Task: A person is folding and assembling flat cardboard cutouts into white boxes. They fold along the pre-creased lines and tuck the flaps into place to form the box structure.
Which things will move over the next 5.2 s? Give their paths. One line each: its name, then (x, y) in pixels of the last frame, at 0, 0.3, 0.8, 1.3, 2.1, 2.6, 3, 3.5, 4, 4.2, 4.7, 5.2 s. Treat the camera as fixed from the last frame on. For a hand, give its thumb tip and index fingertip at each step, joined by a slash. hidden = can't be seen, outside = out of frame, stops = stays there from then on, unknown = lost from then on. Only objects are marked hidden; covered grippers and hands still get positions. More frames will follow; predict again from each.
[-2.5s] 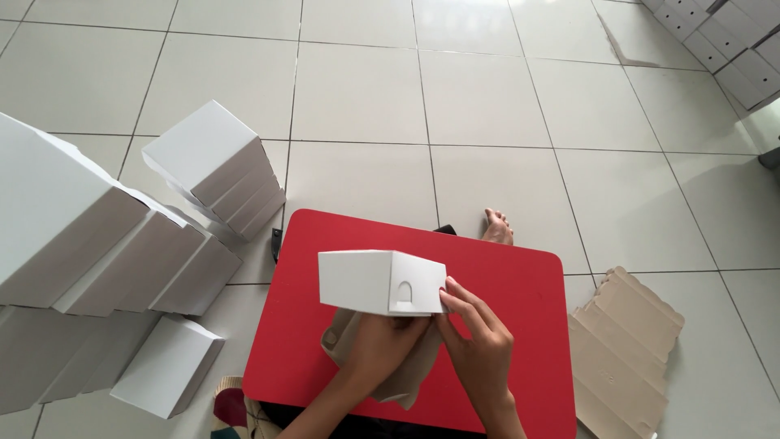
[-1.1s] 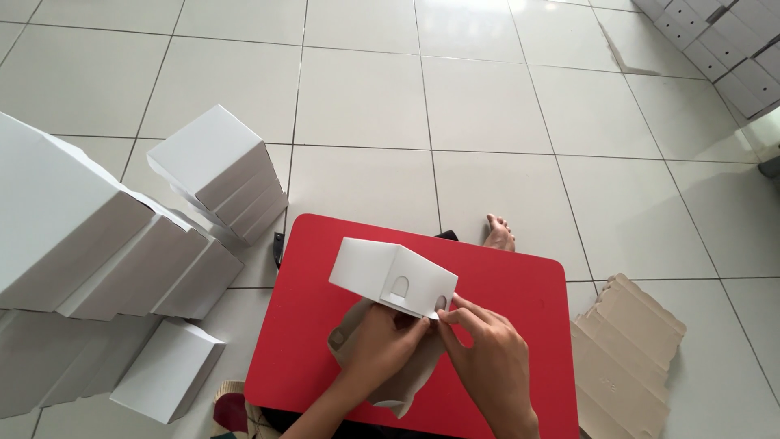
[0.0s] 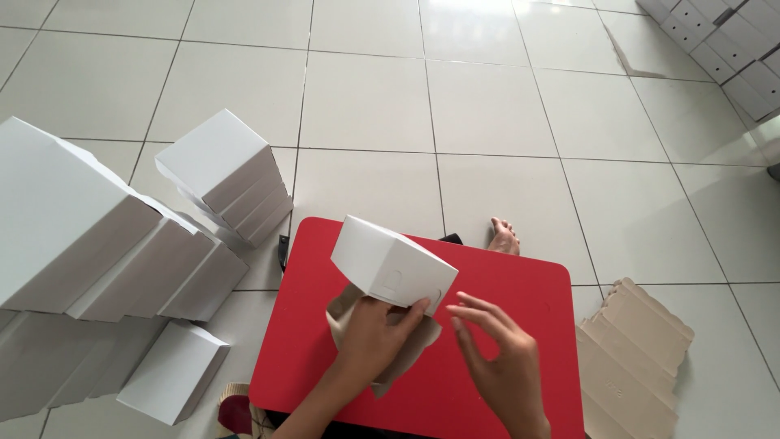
white cardboard box with scalloped lid: (390, 293) (413, 309) (407, 306) (422, 275) (430, 283) (419, 283) (435, 285) (451, 318) (423, 332) (390, 265) (402, 274) (390, 287)
left hand: (427, 301)/(423, 291) (420, 287)/(426, 286) (324, 256)/(411, 241) (399, 280)/(430, 262) (427, 294)/(432, 256) (463, 331)/(479, 292) (466, 357)/(482, 306) (456, 374)/(455, 348) (468, 352)/(414, 347) (441, 269)/(403, 298) (428, 244)/(400, 282) (449, 311)/(431, 310)
right hand: (454, 327)/(451, 306) (456, 348)/(489, 278) (424, 387)/(468, 285) (458, 326)/(485, 282) (463, 320)/(481, 290) (473, 318)/(486, 295) (500, 305)/(496, 294) (473, 263)/(468, 273) (436, 272)/(423, 263) (473, 288)/(454, 268) (442, 327)/(447, 317) (449, 333)/(454, 327)

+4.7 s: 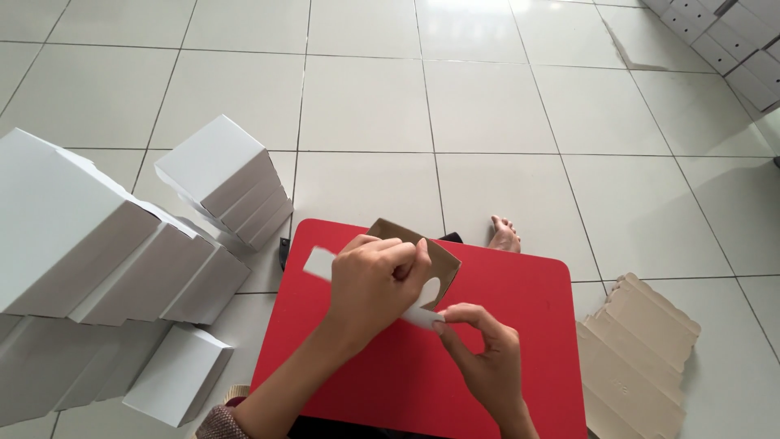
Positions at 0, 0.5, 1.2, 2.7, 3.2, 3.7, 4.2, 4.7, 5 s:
white cardboard box with scalloped lid: (396, 274) (384, 287) (391, 294) (397, 284) (393, 303) (392, 305) (389, 317) (391, 317) (403, 320)
left hand: (421, 243)/(393, 282) (442, 310)/(425, 309) (447, 342)/(463, 296) (434, 332)/(456, 303) (436, 341)/(453, 314) (441, 345)/(460, 308) (439, 361)/(465, 317) (435, 374)/(462, 328) (435, 369)/(446, 312)
right hand: (437, 326)/(442, 316) (444, 332)/(449, 326) (454, 320)/(459, 315) (455, 318)/(458, 316) (448, 320)/(455, 319) (451, 318)/(467, 315) (449, 334)/(442, 336) (446, 348)/(441, 347) (459, 342)/(454, 342)

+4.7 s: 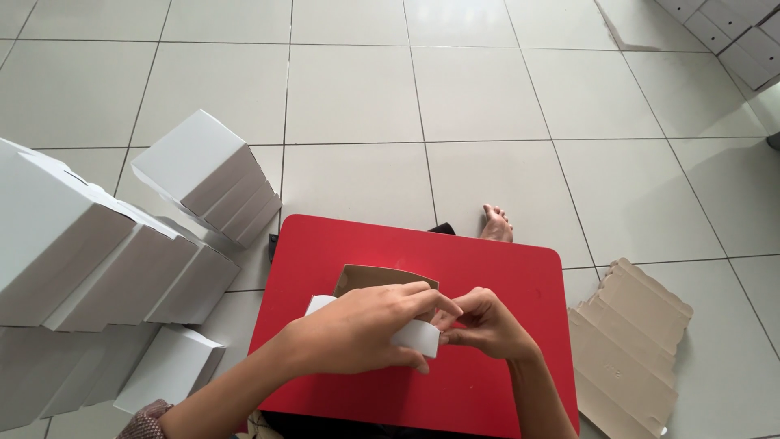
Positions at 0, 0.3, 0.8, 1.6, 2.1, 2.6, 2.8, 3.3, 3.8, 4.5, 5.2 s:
white cardboard box with scalloped lid: (380, 311) (392, 314) (387, 305) (403, 248) (394, 270) (407, 284) (407, 291) (412, 310) (416, 306) (421, 298) (421, 296)
left hand: (425, 367)/(452, 320) (425, 363)/(436, 304) (410, 358)/(431, 309) (418, 279)/(424, 257) (400, 310)/(412, 293) (348, 277)/(366, 254) (346, 286)/(361, 277) (348, 333)/(370, 295) (353, 331)/(379, 280) (393, 347)/(378, 291) (382, 301)/(380, 274)
right hand: (437, 340)/(432, 339) (450, 334)/(446, 334) (447, 330)/(440, 344) (427, 327)/(470, 276) (443, 288)/(463, 257) (469, 286)/(452, 259) (466, 304)/(445, 283) (469, 347)/(440, 292) (429, 351)/(448, 293) (433, 341)/(456, 291) (465, 324)/(469, 289)

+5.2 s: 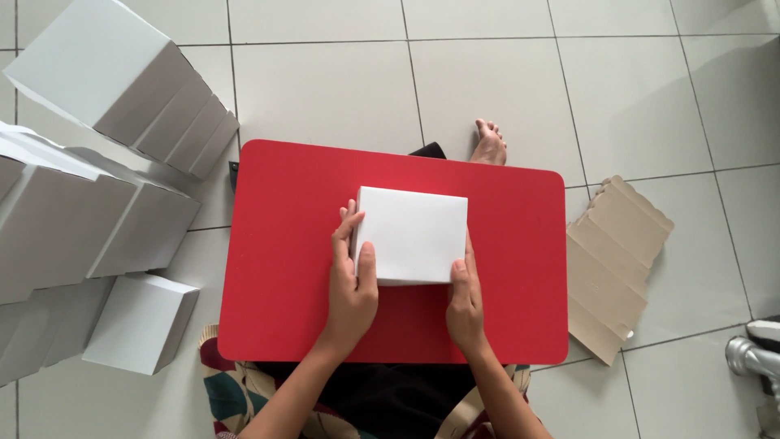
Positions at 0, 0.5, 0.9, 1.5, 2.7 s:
white cardboard box with scalloped lid: (412, 237) (411, 235) (415, 231) (422, 224) (431, 216)
left hand: (368, 246)/(364, 214) (392, 287)/(345, 213) (396, 285)/(330, 219) (394, 263)/(364, 212) (409, 216)/(372, 175)
right hand: (461, 264)/(464, 225) (406, 303)/(455, 231) (419, 278)/(433, 237) (431, 264)/(452, 229) (494, 217)/(498, 184)

